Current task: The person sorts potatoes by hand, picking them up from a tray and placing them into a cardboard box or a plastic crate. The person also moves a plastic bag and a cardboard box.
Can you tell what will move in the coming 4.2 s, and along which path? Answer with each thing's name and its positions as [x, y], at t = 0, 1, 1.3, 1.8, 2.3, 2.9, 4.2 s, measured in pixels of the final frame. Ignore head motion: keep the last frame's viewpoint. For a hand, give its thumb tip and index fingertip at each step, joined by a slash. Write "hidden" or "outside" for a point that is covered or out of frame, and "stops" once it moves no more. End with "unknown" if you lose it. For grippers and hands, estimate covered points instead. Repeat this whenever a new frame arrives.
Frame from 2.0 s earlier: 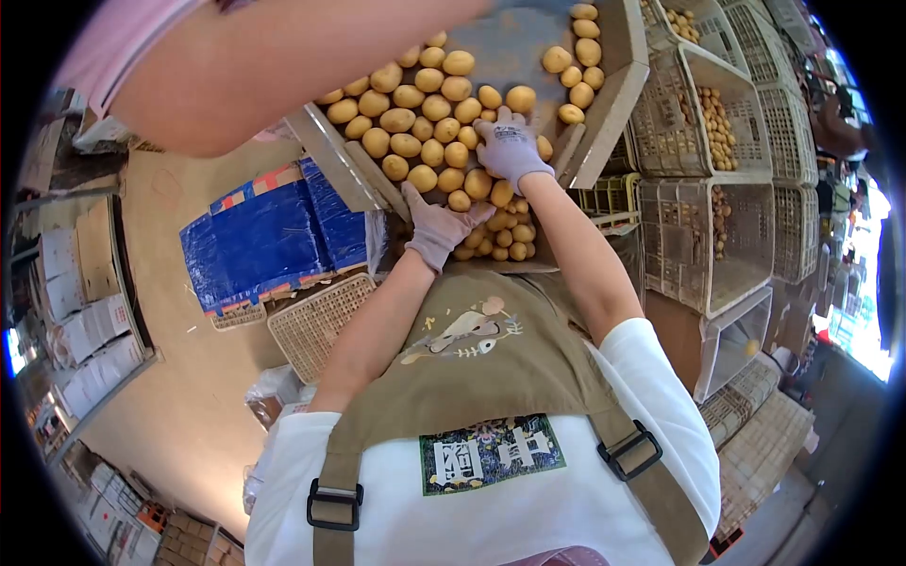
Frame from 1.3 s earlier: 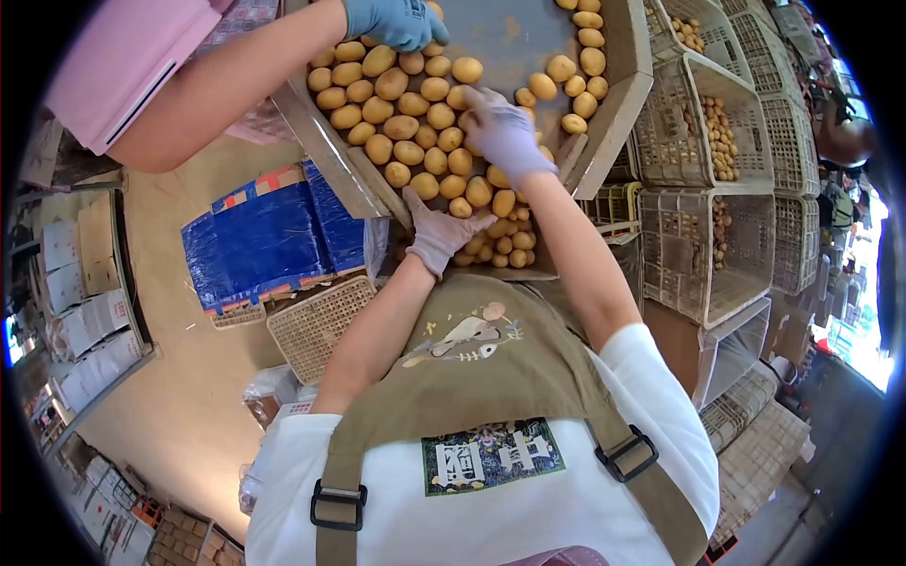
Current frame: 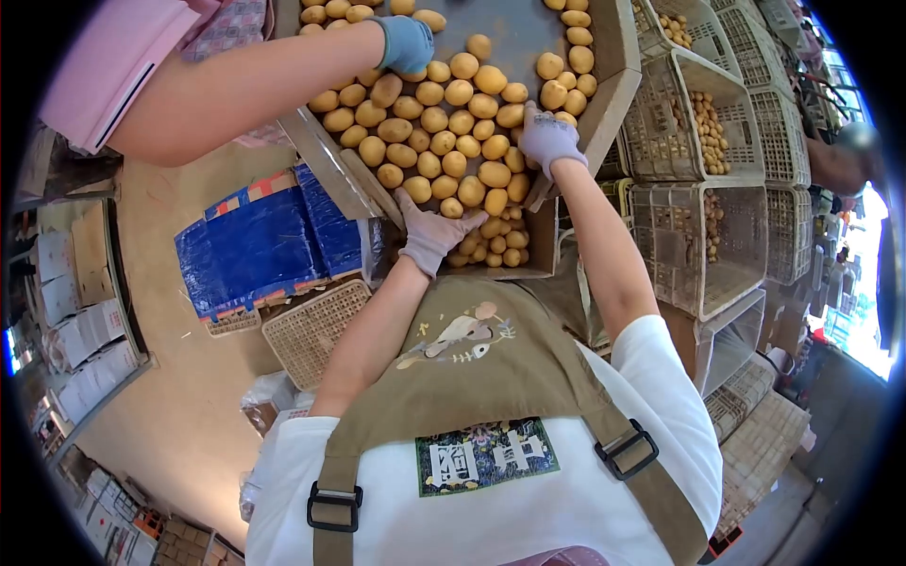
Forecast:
oblong yellow potato: hidden [559, 91] [563, 100] [581, 116] [570, 119] [531, 86] hidden
right hand: [525, 127]/[529, 111] [548, 106]/[554, 84] [562, 117]/[573, 88] [605, 113]/[578, 101] [572, 125]/[573, 99] [521, 86]/[537, 71] [684, 72]/[708, 49]

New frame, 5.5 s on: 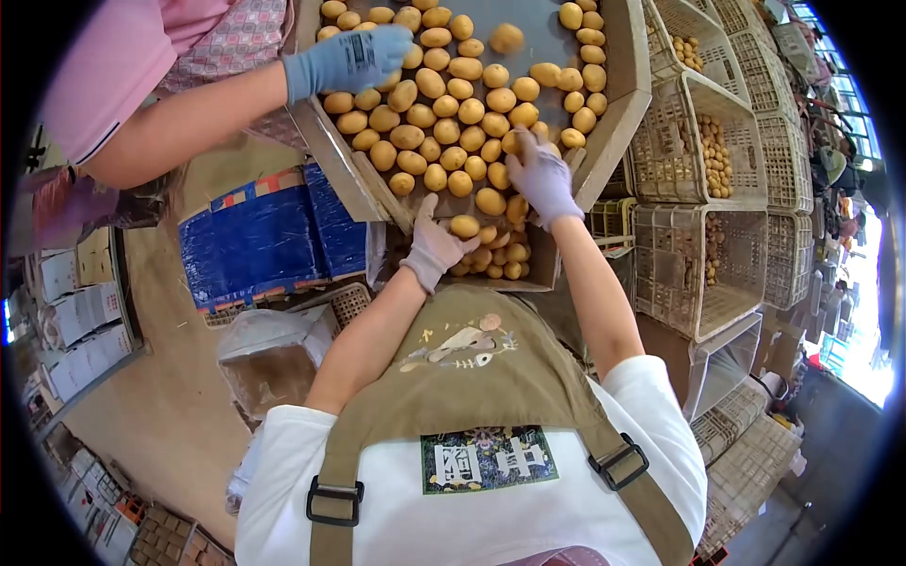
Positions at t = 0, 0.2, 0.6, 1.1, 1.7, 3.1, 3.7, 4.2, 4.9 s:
yellow potato: [515, 141] [522, 142] [674, 246] hidden hidden hidden hidden hidden hidden
large yellow potato: hidden hidden hidden hidden hidden [447, 191] [535, 123] hidden hidden
left hand: [427, 194]/[456, 195] [407, 187]/[459, 189] [410, 186]/[462, 187] [421, 179]/[465, 186] [406, 194]/[446, 191] [401, 187]/[447, 176] [406, 184]/[455, 170] [404, 190]/[454, 184] [404, 189]/[456, 181]
right hand: [509, 165]/[518, 141] [515, 147]/[517, 133] [698, 257]/[681, 239] [617, 220]/[625, 194] [491, 193]/[493, 171] [436, 212]/[446, 182] [568, 122]/[543, 85] [796, 91]/[830, 94] [545, 196]/[551, 169]

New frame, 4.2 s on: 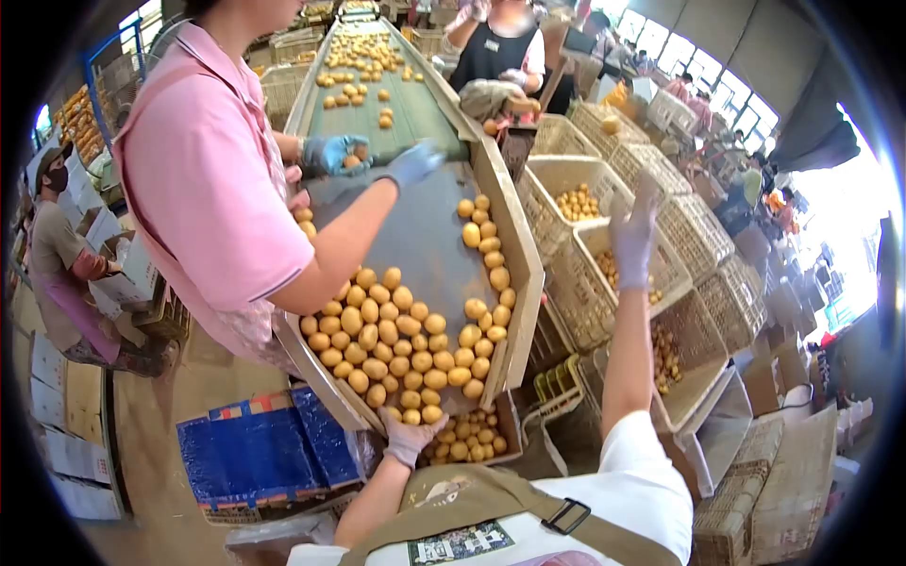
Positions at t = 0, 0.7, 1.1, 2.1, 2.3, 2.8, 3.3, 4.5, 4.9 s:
right hand: [617, 206]/[643, 179] [480, 382]/[480, 362] [478, 387]/[479, 370] [447, 401]/[446, 387] [446, 385]/[448, 366] [441, 386]/[438, 362] [453, 400]/[450, 388] [513, 381]/[515, 363] [448, 399]/[447, 384]

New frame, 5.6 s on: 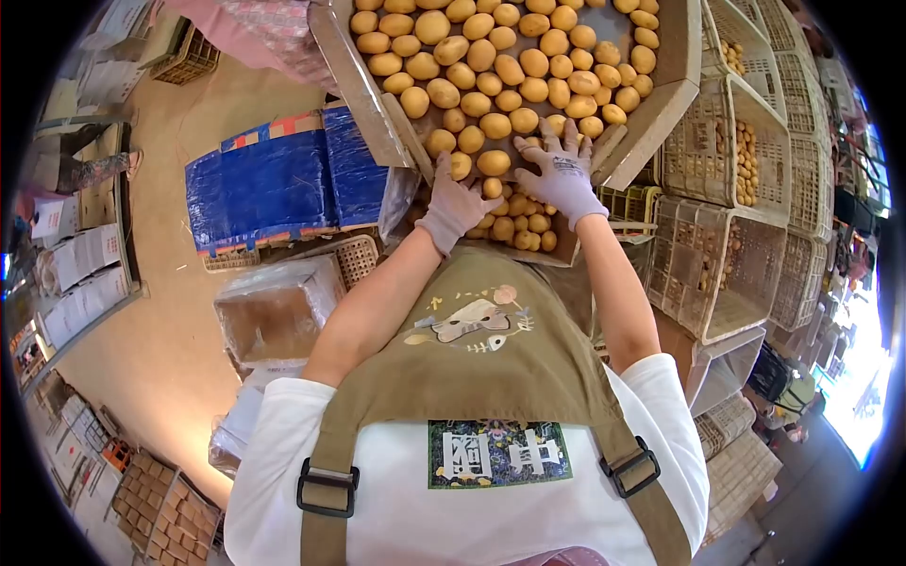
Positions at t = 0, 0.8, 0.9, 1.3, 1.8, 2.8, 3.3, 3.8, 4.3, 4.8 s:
yellow potato: hidden hidden hidden hidden [607, 78] [564, 99] hidden hidden hidden hidden
yellow potato: hidden hidden hidden hidden hidden hidden [503, 65] [503, 65] [496, 63] [768, 162]
right hand: [521, 175]/[520, 143] [538, 131]/[545, 106] [529, 147]/[534, 124] [533, 159]/[532, 132] [601, 88]/[615, 65] [543, 117]/[555, 92] [512, 160]/[514, 120] [509, 177]/[504, 138] [486, 60]/[486, 39] [647, 136]/[656, 121]

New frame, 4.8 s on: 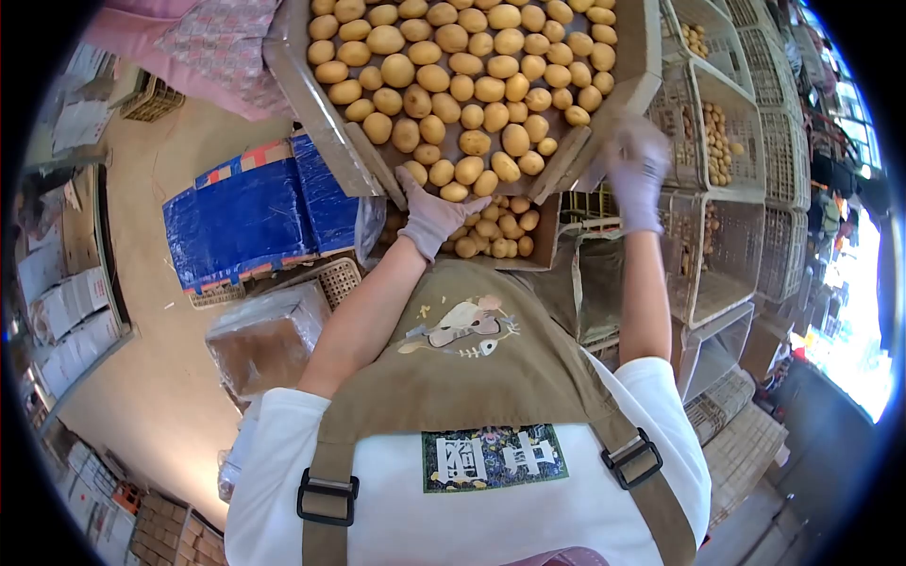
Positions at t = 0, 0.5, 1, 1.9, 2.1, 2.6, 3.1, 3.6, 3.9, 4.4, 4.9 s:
plastic-lined cardboard box: [268, 340] [268, 340] [268, 340] [268, 340] [268, 340] [268, 340] [265, 330] [271, 344] [286, 354] [336, 329] [389, 265]
small yellow potato: [546, 146] [546, 146] [746, 151] hidden hidden hidden hidden hidden hidden hidden hidden
blemished yellow potato: [474, 141] [474, 141] [474, 141] [512, 174] [589, 223] hidden hidden hidden hidden hidden hidden
left hand: [397, 163]/[456, 162] [396, 166]/[457, 164] [395, 165]/[455, 166] [404, 165]/[457, 161] [403, 165]/[453, 164] [429, 183]/[444, 186] [302, 302]/[289, 299] [318, 334]/[296, 336] [325, 355]/[318, 358] [409, 320]/[400, 330] [388, 345]/[392, 313]
right hand: [611, 136]/[618, 119] [543, 151]/[535, 126] [584, 148]/[588, 113] [516, 197]/[513, 151] [594, 241]/[584, 205] [506, 159]/[508, 132] [440, 169]/[434, 124] stops

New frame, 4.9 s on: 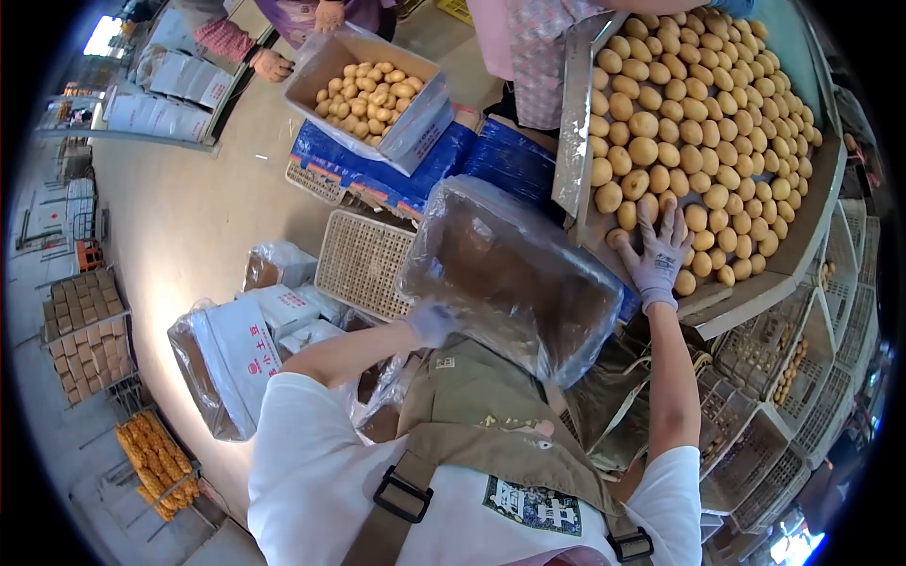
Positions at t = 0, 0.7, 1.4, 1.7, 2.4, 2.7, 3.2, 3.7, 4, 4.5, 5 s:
plastic-lined cardboard box: [510, 280] [545, 279] [584, 304] stops
oblong yellow potato: hidden hidden hidden hidden hidden hidden hidden hidden [599, 183] [603, 179] [735, 260]
left hand: [450, 343]/[476, 320] [484, 295]/[501, 306] [602, 248]/[588, 261] [589, 214]/[620, 255] [606, 285]/[623, 251] [588, 224]/[621, 242] [593, 238]/[605, 251] [586, 218]/[616, 243] [605, 238]/[616, 246] [583, 216]/[615, 238] [588, 214]/[618, 240]
right hand: [617, 240]/[642, 201] [621, 239]/[643, 204] [639, 236]/[651, 211] [630, 251]/[656, 222] [618, 295]/[621, 270] [615, 300]/[620, 272] [647, 269]/[665, 242] [614, 289]/[628, 249] [632, 275]/[638, 252] [609, 187]/[611, 160] [728, 271]/[741, 259]

